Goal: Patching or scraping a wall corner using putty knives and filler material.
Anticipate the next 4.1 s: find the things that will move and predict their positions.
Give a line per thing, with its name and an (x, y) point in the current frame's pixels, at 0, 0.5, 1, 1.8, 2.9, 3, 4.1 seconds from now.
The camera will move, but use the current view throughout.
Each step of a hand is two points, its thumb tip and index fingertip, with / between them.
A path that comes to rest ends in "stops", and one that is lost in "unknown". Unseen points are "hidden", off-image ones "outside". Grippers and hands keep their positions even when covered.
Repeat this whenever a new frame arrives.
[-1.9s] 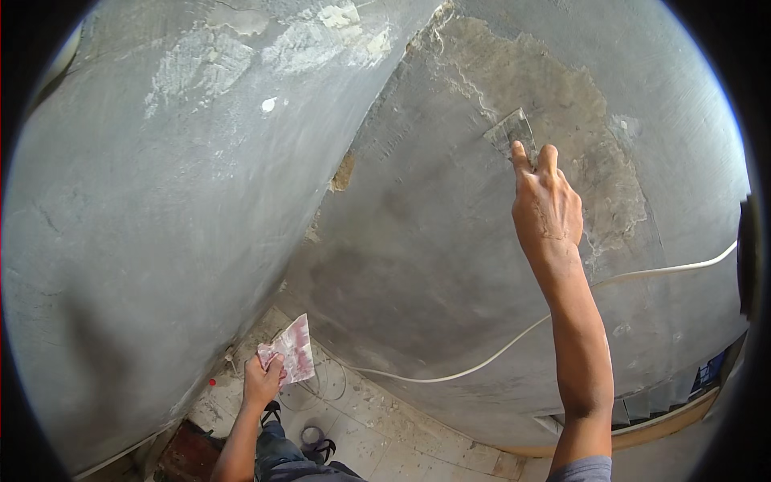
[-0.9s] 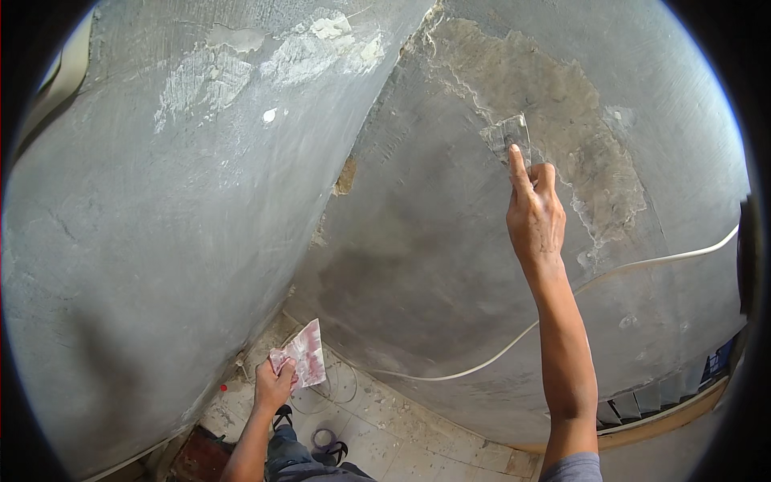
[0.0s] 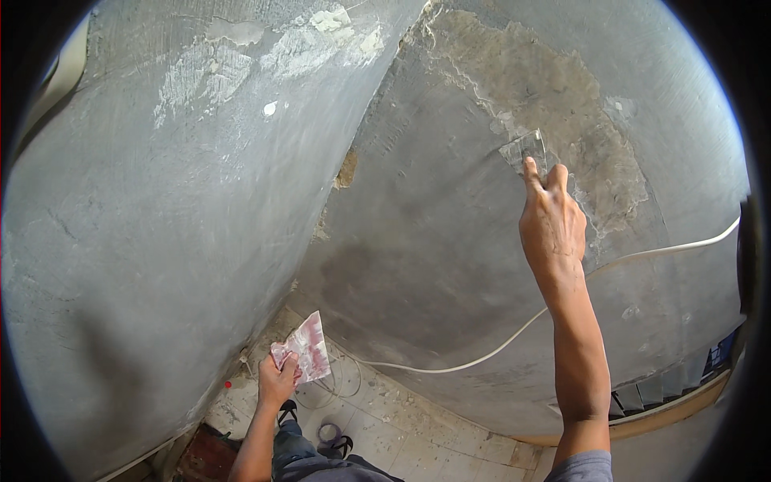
metal putty knife with wooden handle: (530, 161) (527, 164) (499, 150) (504, 135) (484, 154) (425, 176) (487, 407)
wide red plastic scraper: (305, 351) (311, 349) (303, 350) (301, 349) (300, 352) (294, 353) (437, 419)
left hand: (295, 355)/(293, 357) (301, 354)/(299, 356) (293, 357)/(290, 356) (290, 354)/(288, 358) (289, 355)/(287, 357) (284, 356)/(283, 358) (429, 405)/(431, 393)
right hand: (541, 200)/(535, 160) (536, 207)/(529, 166) (490, 179)/(505, 149) (483, 152)/(510, 131) (459, 166)/(490, 157) (408, 187)/(430, 179) (487, 416)/(488, 405)

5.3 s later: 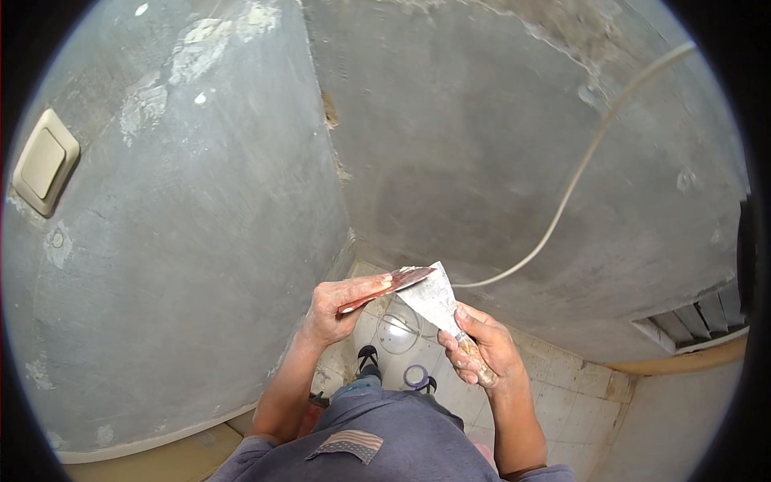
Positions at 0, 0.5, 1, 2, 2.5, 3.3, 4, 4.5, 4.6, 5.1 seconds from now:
metal putty knife with wooden handle: (451, 323) (463, 120) (445, 17) (364, 97) (338, 29) (296, 25) (324, 16) (323, 10) (344, 17) (428, 265)
wide red plastic scraper: (388, 287) (342, 272) (335, 266) (334, 279) (318, 293) (323, 286) (309, 293) (315, 282) stops
left hand: (372, 300)/(386, 282) (331, 281)/(336, 279) (327, 274)/(329, 280) (321, 280)/(325, 281) (307, 293)/(308, 292) (312, 285)/(314, 286) (297, 293)/(297, 287) (303, 279)/(303, 277) (304, 282)/(306, 280) (300, 280)/(301, 285)
right hand: (463, 309)/(436, 307) (465, 122)/(445, 112) (462, 43)/(445, 7) (381, 91)/(365, 105) (340, 20)/(331, 28) (294, 12)/(288, 22) (316, 8)/(323, 10) (319, 2)/(319, 9) (347, 10)/(340, 18) (438, 260)/(423, 260)

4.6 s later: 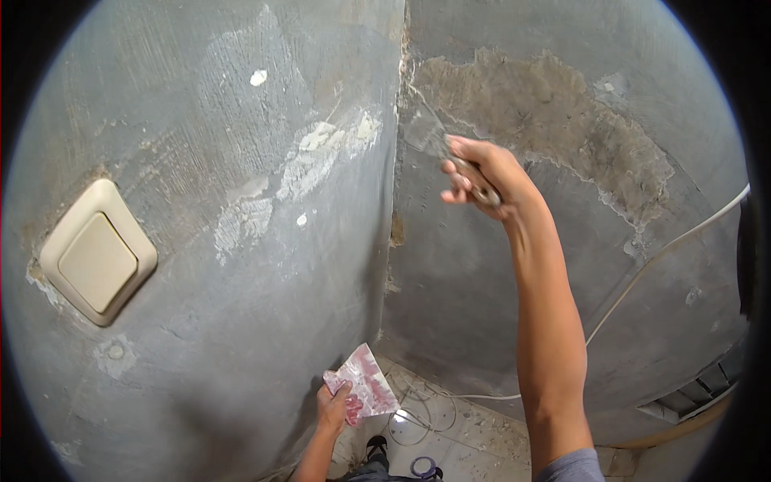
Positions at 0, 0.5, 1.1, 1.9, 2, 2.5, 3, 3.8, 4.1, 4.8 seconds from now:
metal putty knife with wooden handle: (446, 148) (469, 378) (422, 450) (388, 439) (386, 439) (377, 441) (376, 438) (371, 439) (380, 439) (374, 440)
wide red plastic scraper: (361, 386) (358, 385) (355, 418) (363, 422) stops
left hand: (349, 383)/(350, 381) (346, 381)/(345, 385) (352, 417)/(349, 420) (361, 420)/(359, 423) (361, 421)/(358, 424) (362, 426)/(361, 428) stops
right hand: (454, 146)/(439, 145) (480, 375)/(464, 373) (425, 454)/(420, 455) (388, 445)/(389, 442) (386, 445)/(387, 442) (377, 447)/(376, 443) stops

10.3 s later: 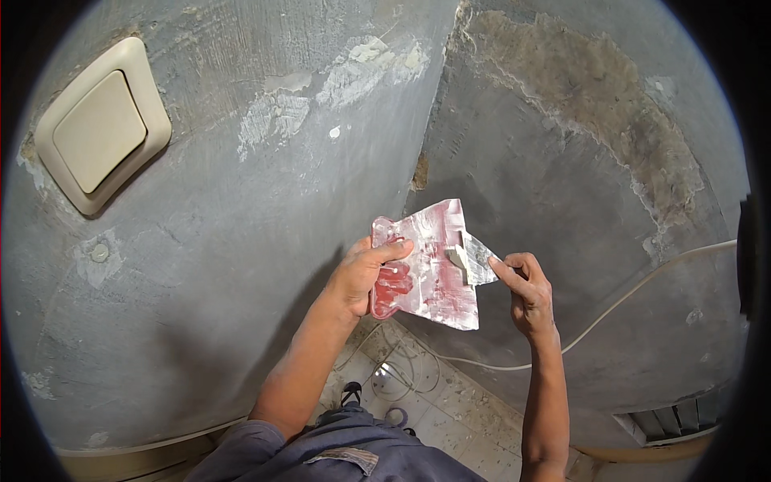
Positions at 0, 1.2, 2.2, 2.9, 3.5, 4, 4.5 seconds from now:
metal putty knife with wooden handle: (489, 265) (476, 304) (484, 81) (465, 62) (468, 59) (469, 56) (474, 60)
wide red plastic scraper: (423, 265) (414, 274) (387, 278) (452, 161) (437, 124) (460, 77) (455, 60)
left hand: (409, 243)/(415, 240) (397, 283)/(409, 269) (377, 273)/(379, 272) (425, 147)/(437, 148) (432, 129)/(431, 132) (452, 99)/(447, 76) (456, 92)/(447, 68)
right hand: (513, 283)/(493, 258) (495, 300)/(471, 287) (495, 81)/(493, 71) (474, 73)/(472, 61) (475, 68)/(477, 61) (483, 70)/(475, 70) (484, 69)/(475, 66)

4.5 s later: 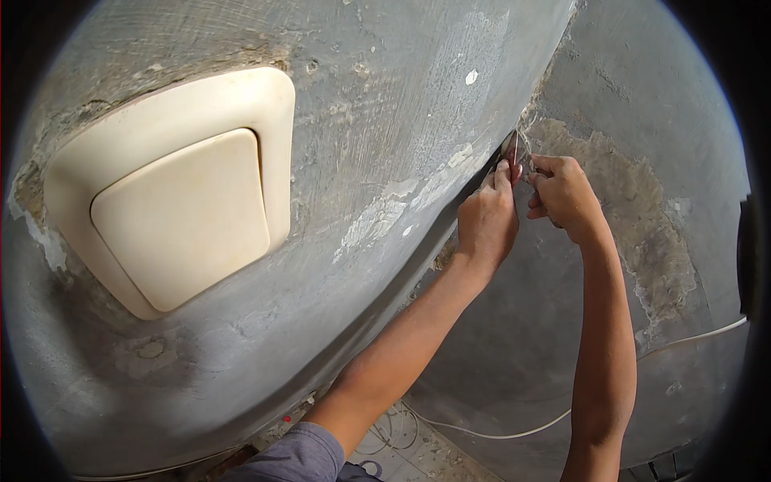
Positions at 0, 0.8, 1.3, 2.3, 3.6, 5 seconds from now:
metal putty knife with wooden handle: (528, 163) (547, 175) (534, 145) (524, 155) (525, 160) (524, 171)
wide red plastic scraper: (511, 159) (510, 159) (513, 179) (499, 183) (500, 170) (468, 203)
left hand: (505, 191)/(502, 165) (506, 190)/(499, 167) (517, 200)/(511, 170) (491, 212)/(488, 197) (491, 197)/(486, 186) (464, 225)/(457, 214)
right hand: (536, 175)/(526, 167) (550, 186)/(547, 171) (542, 172)/(541, 173) (532, 167)/(531, 151) (534, 174)/(532, 157) (535, 183)/(531, 166)

